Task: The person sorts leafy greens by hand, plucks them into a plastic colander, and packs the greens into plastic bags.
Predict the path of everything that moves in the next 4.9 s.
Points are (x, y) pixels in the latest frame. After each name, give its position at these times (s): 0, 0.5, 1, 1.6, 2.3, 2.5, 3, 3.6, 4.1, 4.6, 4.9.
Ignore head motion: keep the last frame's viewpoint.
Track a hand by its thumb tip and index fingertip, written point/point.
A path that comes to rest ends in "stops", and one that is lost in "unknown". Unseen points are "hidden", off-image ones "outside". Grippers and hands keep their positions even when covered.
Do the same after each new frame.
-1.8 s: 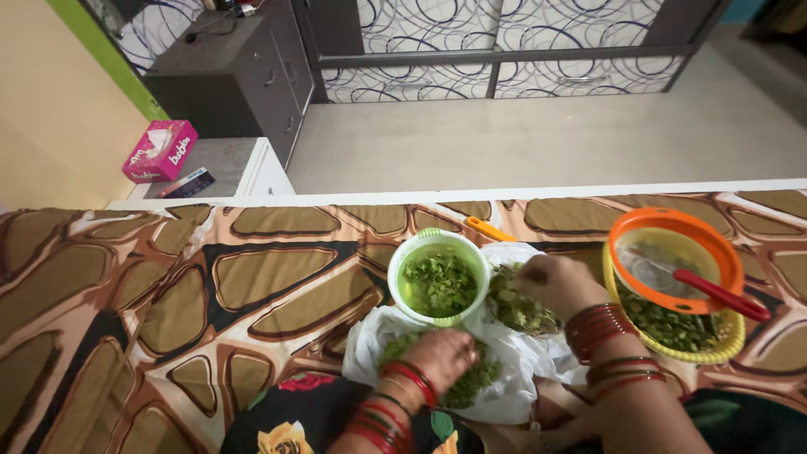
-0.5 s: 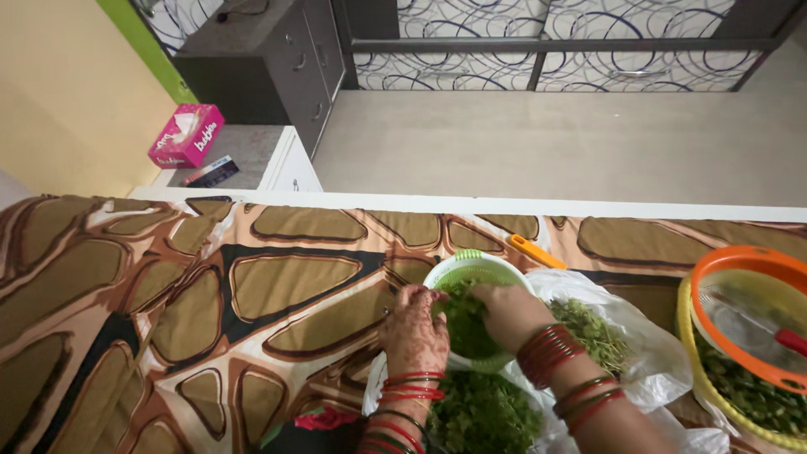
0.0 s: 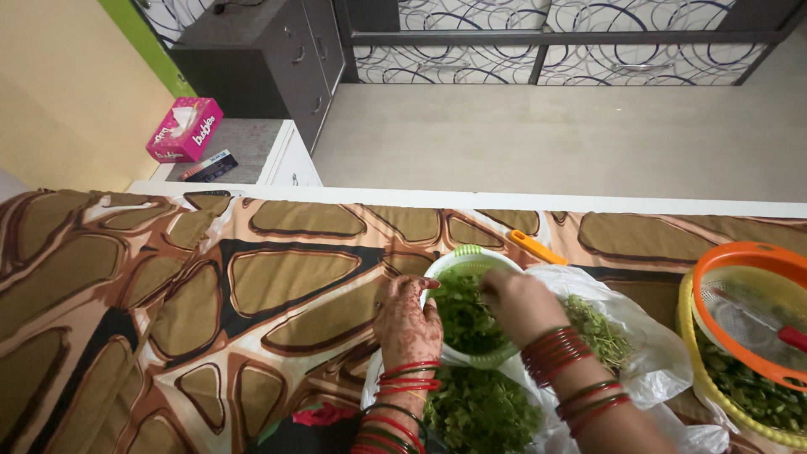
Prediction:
small bunch of coriander sprigs: hidden hidden (493, 295) (465, 297) (433, 297) (431, 300) (462, 318) (461, 317) (490, 361) (484, 387) hidden
left hand: (432, 302)/(431, 282) (429, 296)/(426, 279) (453, 293)/(471, 303) (452, 298)/(455, 293) (423, 281)/(432, 289) (420, 279)/(431, 284) (454, 292)/(462, 303) (454, 290)/(464, 290) (494, 351)/(493, 352) (496, 362)/(498, 375) (454, 385)/(454, 373)
right hand: (482, 297)/(488, 285) (466, 303)/(462, 291) (503, 290)/(502, 275) (482, 301)/(481, 283) (473, 329)/(443, 312) (475, 312)/(461, 301) (499, 292)/(499, 275) (479, 321)/(461, 306) (513, 377)/(512, 362) (537, 369)/(530, 372) (598, 326)/(605, 324)

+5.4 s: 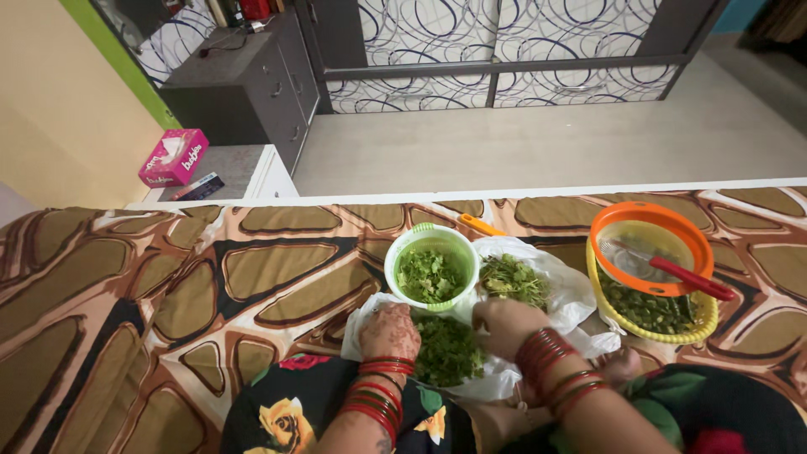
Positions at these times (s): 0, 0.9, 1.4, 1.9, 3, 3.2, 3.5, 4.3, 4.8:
left hand: (405, 320)/(405, 317) (409, 323)/(412, 302) (401, 287)/(399, 285) (403, 263)/(400, 252) (396, 257)/(396, 248) (398, 257)/(397, 247) (403, 256)/(402, 244) (389, 249)/(401, 249) (376, 244)/(384, 248)
right hand: (478, 338)/(482, 328) (488, 325)/(487, 326) (468, 288)/(470, 279) (428, 264)/(425, 244) (437, 265)/(431, 257) (437, 258)/(436, 251) (443, 246)/(440, 238) (436, 271)/(423, 244) (441, 262)/(437, 257)

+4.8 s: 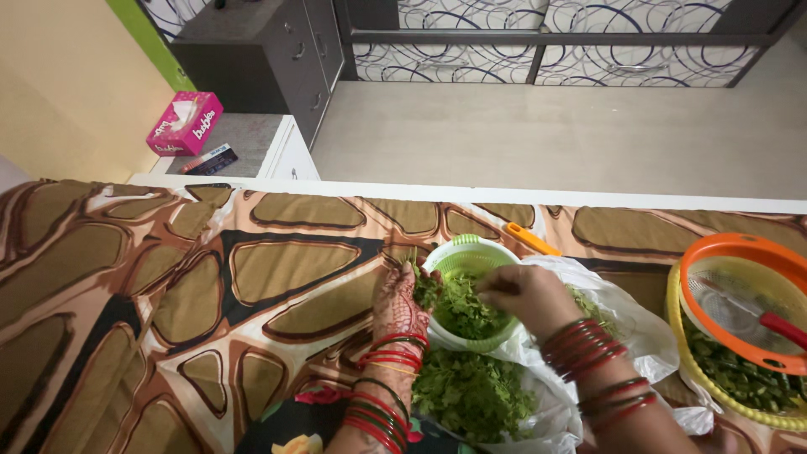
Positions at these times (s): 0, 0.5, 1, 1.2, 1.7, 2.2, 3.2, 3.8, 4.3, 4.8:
small bunch of coriander sprigs: (425, 289) (480, 312) (532, 342) (549, 321) (572, 327) (467, 376) hidden hidden hidden hidden
left hand: (405, 262)/(414, 268) (472, 288)/(485, 283) (538, 323)/(543, 331) (536, 313)/(534, 307) (589, 288)/(588, 300) (477, 395)/(470, 390) (464, 399)/(469, 373) (435, 307)/(434, 295) (437, 287)/(437, 276) (459, 296)/(471, 301)
right hand: (486, 298)/(480, 290) (491, 304)/(487, 287) (583, 352)/(560, 334) (590, 343)/(577, 326) (652, 282)/(639, 294) (593, 310)/(606, 311) outside/(556, 434) (483, 311)/(463, 310) (487, 290)/(484, 279) (492, 276)/(498, 266)

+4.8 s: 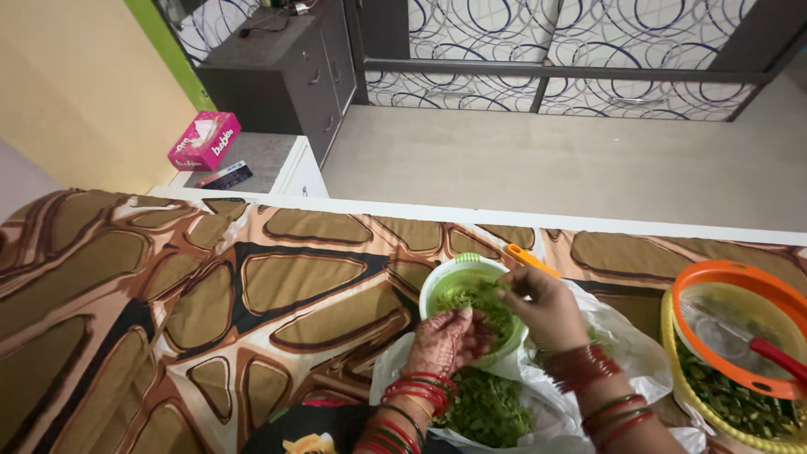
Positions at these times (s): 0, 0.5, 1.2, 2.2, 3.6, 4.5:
small bunch of coriander sprigs: (484, 298) (469, 308) (465, 322) (432, 299) (463, 315) (438, 308)
left hand: (467, 312)/(477, 317) (460, 299)/(467, 300) (463, 301)/(476, 307) (422, 284)/(432, 285) (443, 294)/(450, 294) (417, 283)/(433, 290)
right hand: (498, 294)/(504, 284) (494, 305)/(487, 291) (568, 296)/(568, 298) (475, 306)/(466, 301) (479, 303)/(474, 293) (458, 311)/(455, 304)

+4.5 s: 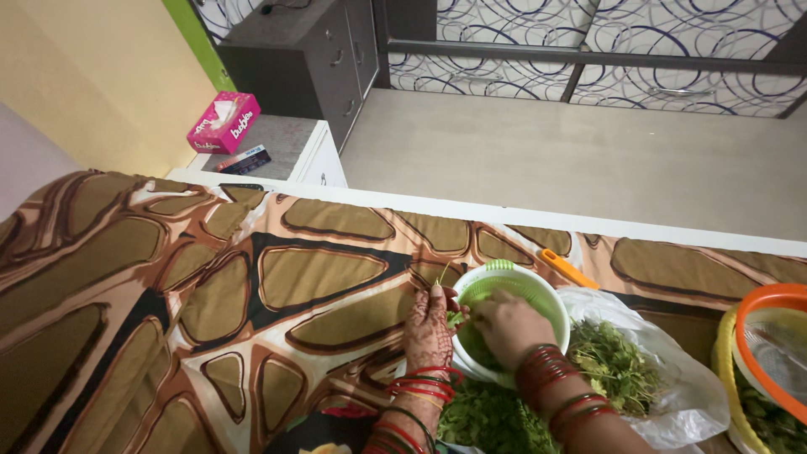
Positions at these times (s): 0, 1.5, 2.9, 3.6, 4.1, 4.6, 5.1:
small bunch of coriander sprigs: (456, 315) (460, 309) (519, 411) hidden hidden hidden hidden
left hand: (435, 287)/(452, 295) (448, 290)/(459, 292) (524, 408)/(525, 411) (472, 329)/(473, 315) (460, 305)/(460, 295) stops
right hand: (477, 320)/(474, 311) (496, 307)/(498, 303) (615, 356)/(617, 346) (514, 337)/(514, 309) (486, 322)/(482, 300) (488, 321)/(496, 290) (510, 320)/(503, 300)

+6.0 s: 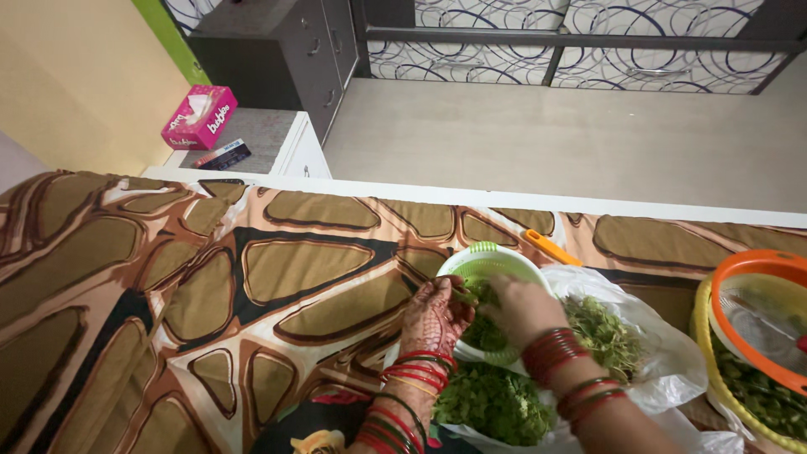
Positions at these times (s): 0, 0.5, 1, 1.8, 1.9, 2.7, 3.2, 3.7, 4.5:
small bunch of coriander sprigs: (464, 298) (463, 306) (458, 310) (453, 314) (453, 314) (463, 310) (444, 307) (455, 312) (462, 314)
left hand: (444, 282)/(454, 283) (441, 282)/(453, 288) (443, 283)/(457, 292) (446, 284)/(452, 287) (449, 288)/(454, 291) (442, 282)/(464, 289) (426, 278)/(444, 288) (441, 283)/(451, 293) (442, 279)/(467, 290)
right hand: (483, 305)/(487, 276) (508, 286)/(509, 275) (512, 297)/(508, 290) (510, 280)/(513, 268) (514, 283)/(517, 282) (500, 285)/(498, 275) (491, 307)/(491, 278) (518, 284)/(521, 275) (521, 274)/(522, 263)

